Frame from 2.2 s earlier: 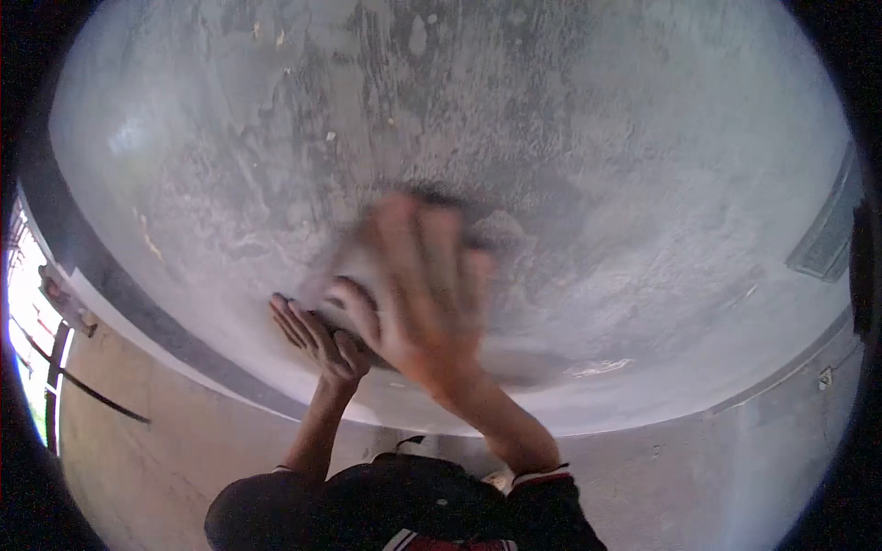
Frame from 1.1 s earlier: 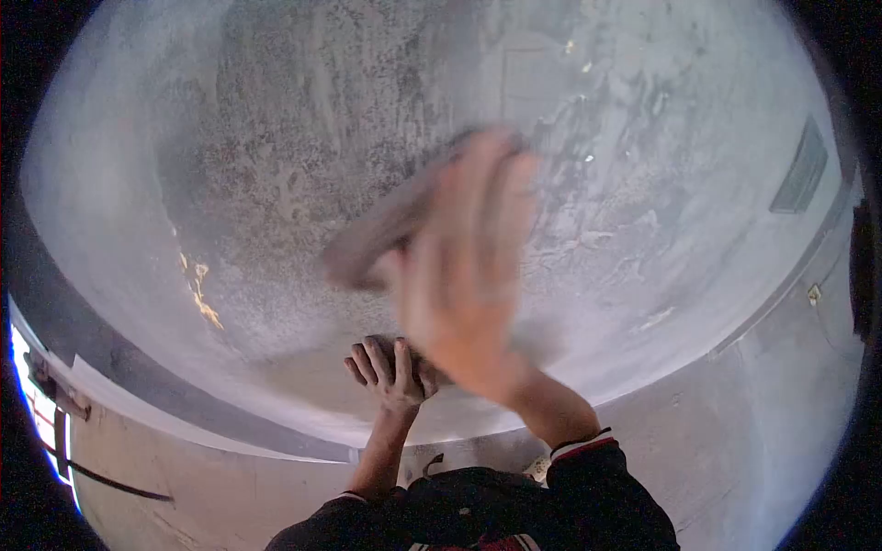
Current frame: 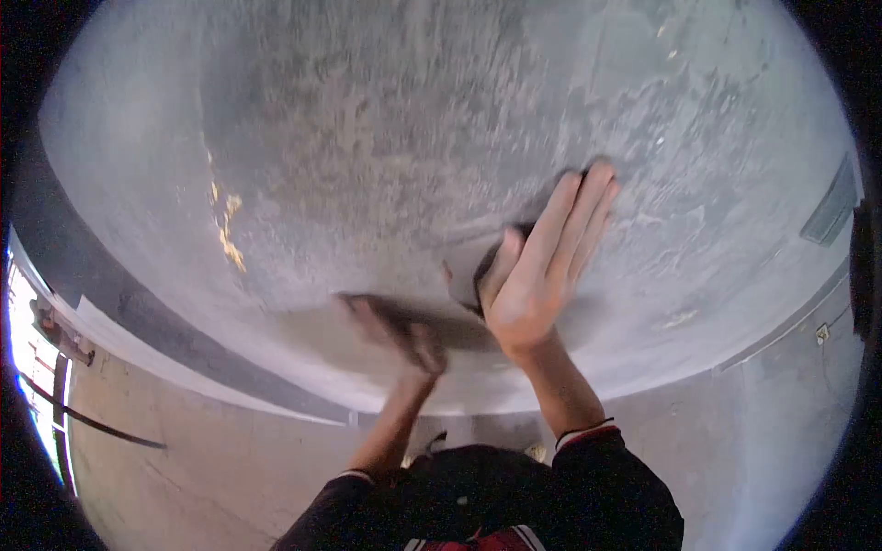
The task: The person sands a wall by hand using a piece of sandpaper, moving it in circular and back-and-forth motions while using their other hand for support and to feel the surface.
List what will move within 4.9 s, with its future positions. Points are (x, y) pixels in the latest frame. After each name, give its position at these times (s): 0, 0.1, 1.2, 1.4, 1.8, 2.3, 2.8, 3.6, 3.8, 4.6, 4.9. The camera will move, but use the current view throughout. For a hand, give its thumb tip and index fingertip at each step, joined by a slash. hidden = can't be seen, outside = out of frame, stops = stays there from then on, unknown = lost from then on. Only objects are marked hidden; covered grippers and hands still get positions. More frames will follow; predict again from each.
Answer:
piece of sandpaper: (482, 269) (474, 269) (539, 238) (549, 232) (678, 102) (700, 154) (521, 128) (605, 159) (651, 225) (541, 226) (454, 276)
left hand: (418, 325)/(361, 305) (487, 356)/(437, 309) (490, 309)/(488, 261) (489, 329)/(503, 276) (398, 288)/(389, 243) (399, 293)/(365, 255) (421, 296)/(376, 260) (421, 315)/(387, 284) (418, 323)/(390, 293) (420, 330)/(395, 300) (419, 334)/(397, 301)
right hand: (510, 224)/(564, 175) (504, 225)/(564, 181) (495, 330)/(536, 238) (484, 346)/(523, 247) (621, 118)/(674, 59) (670, 165)/(722, 121) (516, 199)/(525, 132) (586, 204)/(615, 139) (591, 253)/(636, 202) (530, 267)/(535, 219) (500, 273)/(477, 227)

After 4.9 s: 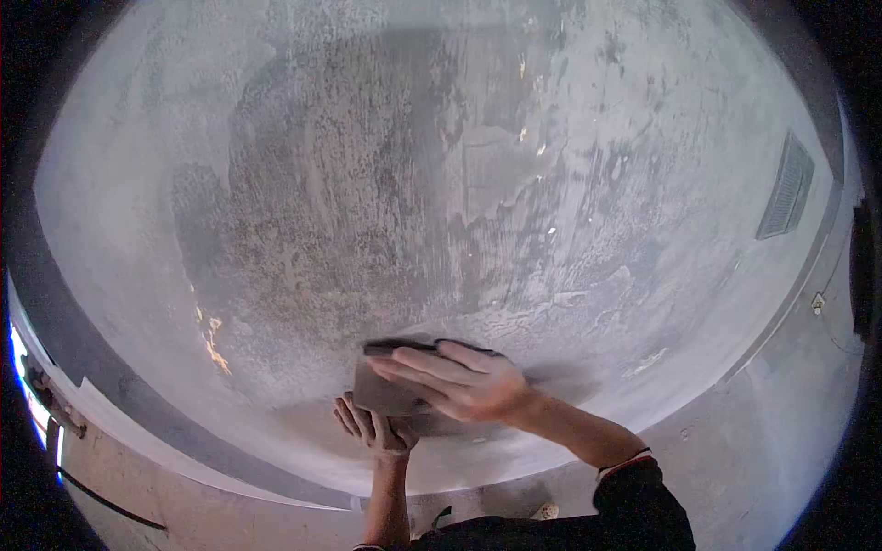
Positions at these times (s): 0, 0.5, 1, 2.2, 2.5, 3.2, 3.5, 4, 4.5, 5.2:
piece of sandpaper: (400, 375) (527, 256) (554, 215) (533, 224) (558, 199) (498, 276) (530, 258) (586, 227) (584, 290) (640, 317)
left hand: (393, 420)/(368, 394) (392, 421)/(369, 394) (393, 418)/(368, 393) (396, 421)/(376, 396) (395, 424)/(377, 400) (396, 427)/(381, 401) (396, 426)/(380, 401) (394, 424)/(376, 401) (397, 423)/(378, 402) (440, 411)/(403, 394)
right hand: (443, 366)/(411, 334) (494, 314)/(485, 265) (517, 267)/(547, 199) (489, 297)/(502, 241) (521, 263)/(518, 205) (496, 321)/(498, 273) (463, 362)/(452, 323) (575, 267)/(588, 215) (551, 333)/(576, 295) (599, 341)/(622, 311)

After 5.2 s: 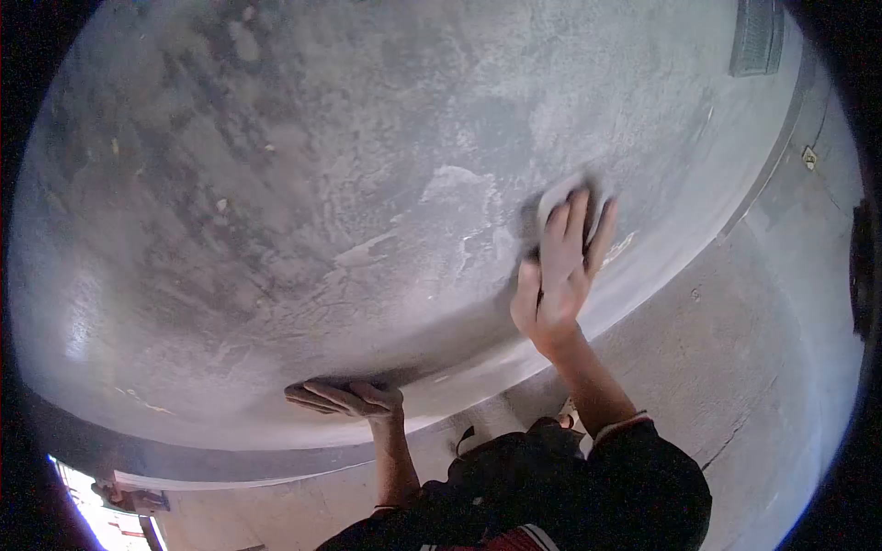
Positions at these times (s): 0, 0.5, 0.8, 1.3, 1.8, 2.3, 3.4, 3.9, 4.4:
piece of sandpaper: (565, 214) (485, 207) (610, 169) (485, 254) (450, 320) (499, 230) (575, 124) (569, 200) (504, 215)
left hand: (352, 384)/(302, 382) (363, 383)/(313, 381) (366, 382)/(317, 381) (371, 378)/(324, 377) unknown
right hand: (512, 259)/(528, 213) (464, 284)/(471, 228) (546, 233)/(560, 180) (472, 315)/(475, 260) (462, 329)/(455, 294) (506, 270)/(509, 218) (530, 220)/(544, 160) (558, 204)/(579, 132) (540, 254)/(518, 220)

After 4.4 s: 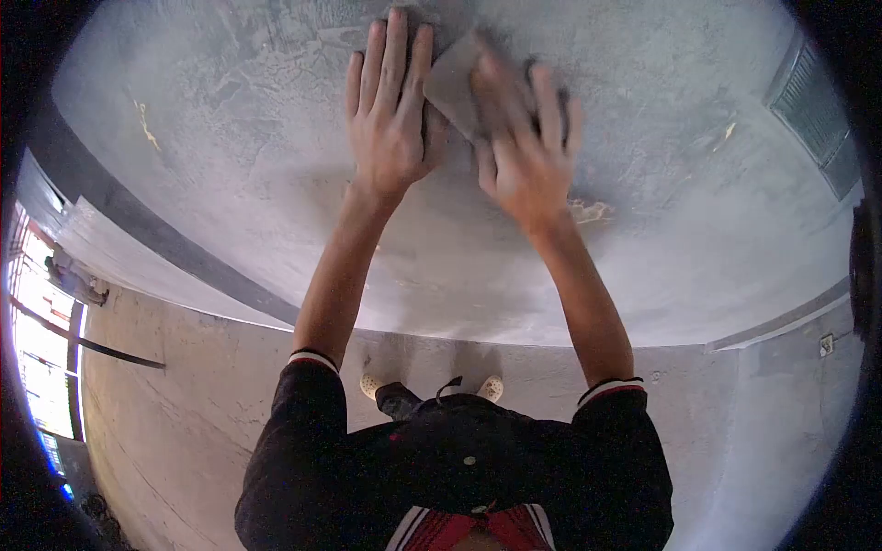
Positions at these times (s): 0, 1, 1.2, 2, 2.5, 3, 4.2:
piece of sandpaper: (475, 85) (626, 40) (432, 69) (433, 89) (614, 63) (580, 5) outside
left hand: (440, 92)/(422, 35) (418, 110)/(405, 52) (404, 125)/(390, 59) (397, 117)/(361, 60) (412, 127)/(368, 59) (431, 136)/(394, 71) (400, 160)/(379, 106)
right hand: (492, 132)/(486, 96) (571, 40)/(600, 6) (455, 100)/(463, 58) (467, 116)/(482, 77) (563, 95)/(577, 56) (558, 40)/(573, 1) (429, 47)/(445, 7)

